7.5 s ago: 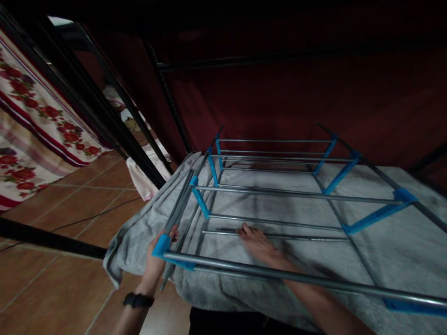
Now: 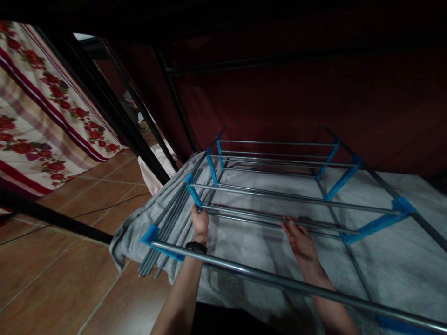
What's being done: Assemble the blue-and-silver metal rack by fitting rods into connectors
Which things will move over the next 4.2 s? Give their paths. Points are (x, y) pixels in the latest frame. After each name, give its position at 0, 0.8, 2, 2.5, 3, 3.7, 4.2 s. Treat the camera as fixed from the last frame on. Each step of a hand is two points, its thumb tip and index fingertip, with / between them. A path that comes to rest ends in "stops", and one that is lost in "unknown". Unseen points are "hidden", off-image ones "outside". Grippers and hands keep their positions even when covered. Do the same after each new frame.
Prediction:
blue-and-silver metal rack: (279, 195) (264, 192) (273, 195) (274, 195) (274, 195) (274, 194) (263, 192)
silver metal rod: (272, 219) (264, 214) stops

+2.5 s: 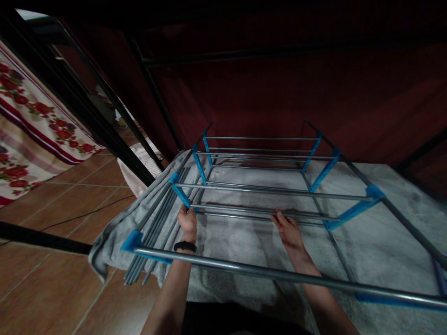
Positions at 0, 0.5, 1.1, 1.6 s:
blue-and-silver metal rack: (263, 190) (263, 190) (262, 189) (253, 188)

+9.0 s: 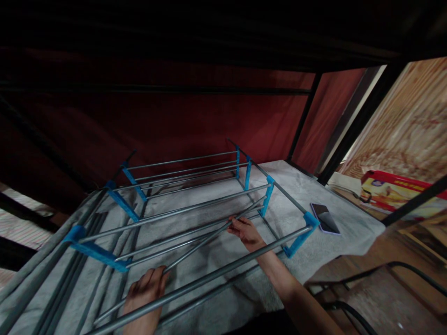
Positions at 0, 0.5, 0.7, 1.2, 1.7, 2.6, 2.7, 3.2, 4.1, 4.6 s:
silver metal rod: (204, 242) (201, 235) (202, 231) (207, 225) (206, 222) stops
left hand: (166, 277)/(166, 275) (160, 260)/(161, 249) (159, 256)/(163, 245) (159, 246)/(163, 235) (159, 243)/(164, 231) (110, 251)/(106, 247) (108, 255)/(102, 250) (89, 256)/(98, 253) (105, 242)/(102, 249) (94, 255)/(97, 251)
right hand: (234, 219)/(233, 221) (233, 216)/(231, 216) (227, 220)/(227, 218) (207, 225)/(210, 223) (196, 228)/(199, 224) (185, 230)/(186, 228) (185, 230)/(187, 229) (186, 231)/(187, 228) (149, 240)/(149, 238) (149, 241)/(150, 239)

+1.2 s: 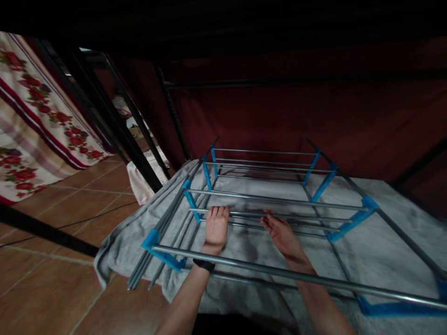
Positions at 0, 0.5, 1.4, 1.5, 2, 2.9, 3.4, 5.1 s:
left hand: (226, 215)/(228, 208) (226, 212)/(230, 204) (197, 202)/(196, 198) (196, 204)/(194, 199) (189, 200)/(192, 200) (197, 195)/(193, 199) (192, 201)/(192, 198) (184, 198)/(191, 202)
right hand: (269, 217)/(271, 216) (259, 215)/(260, 212) (249, 212)/(249, 211) (249, 212)/(250, 212) (249, 213)/(250, 211) (223, 207)/(221, 205) (223, 208)/(221, 206) (197, 208)/(196, 209)

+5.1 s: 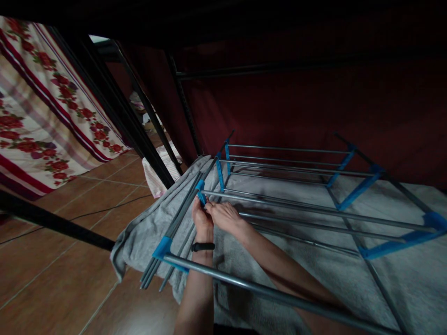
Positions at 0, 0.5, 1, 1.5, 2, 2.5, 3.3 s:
blue-and-silver metal rack: (293, 206) (294, 206) (294, 206) (293, 207) (286, 202) (279, 198) (279, 198)
right hand: (209, 209)/(208, 210) (211, 206)/(209, 205) (210, 206)/(209, 207) (209, 206)/(209, 207) (233, 234)/(225, 229) unknown

